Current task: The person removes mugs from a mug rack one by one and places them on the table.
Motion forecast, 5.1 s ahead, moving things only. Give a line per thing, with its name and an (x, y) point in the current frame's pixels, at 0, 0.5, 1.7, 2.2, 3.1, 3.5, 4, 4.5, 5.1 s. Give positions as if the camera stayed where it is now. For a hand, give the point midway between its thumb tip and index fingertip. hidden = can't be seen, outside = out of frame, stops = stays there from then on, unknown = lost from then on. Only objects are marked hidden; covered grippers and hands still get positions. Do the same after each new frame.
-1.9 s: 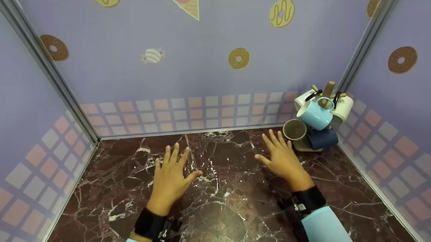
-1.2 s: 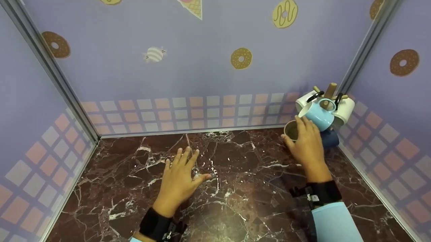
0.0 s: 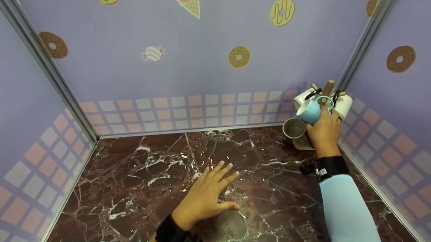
light blue mug: (310, 112) (310, 112) (301, 112) (268, 117) (219, 150) (211, 161) (207, 171) (208, 175) (209, 156)
left hand: (238, 185) (239, 190) (236, 186) (222, 171) (192, 151) (188, 146) (193, 149) (194, 154) (187, 156)
right hand: (312, 112) (312, 111) (301, 113) (269, 118) (217, 152) (210, 162) (209, 173) (211, 174) (217, 147)

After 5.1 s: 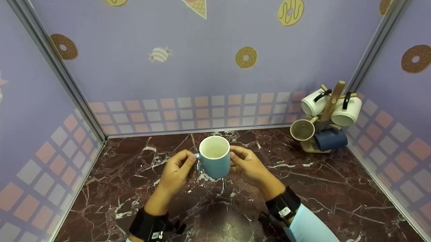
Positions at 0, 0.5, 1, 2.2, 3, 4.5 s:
light blue mug: (215, 157) (216, 155) (216, 154) (120, 149) (110, 160) (109, 165)
left hand: (193, 158) (199, 160) (202, 162) (111, 154) (102, 168) (99, 151)
right hand: (222, 149) (221, 149) (224, 147) (204, 180) (194, 205) (202, 188)

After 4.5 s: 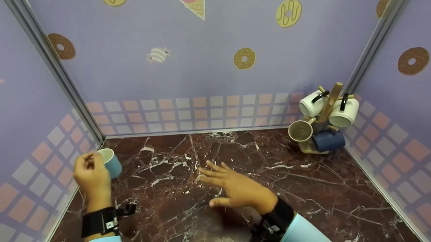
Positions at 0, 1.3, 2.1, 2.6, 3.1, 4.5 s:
white ribbed mug with black handle: (344, 112) (344, 112) (344, 112) (344, 112) (344, 112) (325, 122)
left hand: (96, 151) (209, 154) (229, 168) (241, 180) (240, 182) (242, 184)
right hand: (200, 188) (239, 146) (293, 97) (327, 85) (332, 82) (327, 88)

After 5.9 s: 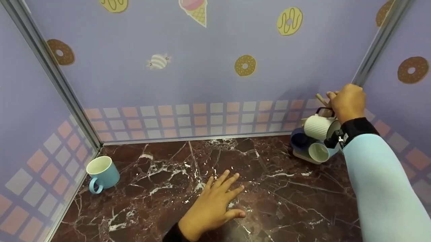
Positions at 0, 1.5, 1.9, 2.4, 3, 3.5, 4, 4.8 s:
white ribbed mug with black handle: (321, 128) (322, 130) (323, 129) (323, 129) (321, 128) (308, 132) (275, 135) (240, 158)
wooden mug rack: (326, 114) (327, 124) stops
left hand: (244, 197) (252, 203) (256, 209) (255, 209) (253, 206) (250, 202) (242, 192) (217, 170)
right hand: (329, 93) (330, 116) (325, 120) (325, 120) (323, 120) (308, 122) (278, 125) (240, 151)

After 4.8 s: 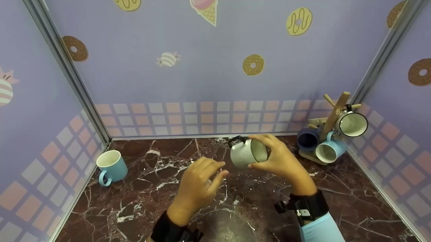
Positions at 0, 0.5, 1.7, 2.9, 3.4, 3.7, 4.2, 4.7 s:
white ribbed mug with black handle: (248, 153) (232, 171) (238, 180) (202, 150) (171, 147) (158, 150) (143, 158) (138, 162)
left hand: (223, 166) (211, 155) (222, 175) (189, 153) (162, 151) (150, 155) (137, 162) (132, 166)
right hand: (246, 149) (230, 167) (232, 176) (230, 164) (214, 176) (209, 180) (206, 184) (202, 191)

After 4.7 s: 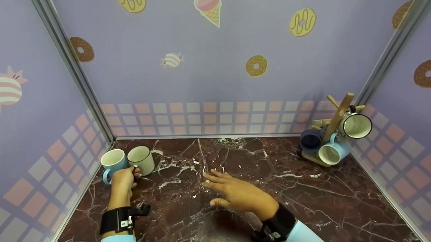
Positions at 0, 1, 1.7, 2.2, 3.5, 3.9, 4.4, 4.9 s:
left hand: (136, 165) (130, 166) (177, 148) (211, 155) (238, 176) (246, 184) (250, 190) (255, 199)
right hand: (204, 191) (205, 189) (219, 173) (232, 160) (273, 130) (309, 103) (344, 88) (343, 91)

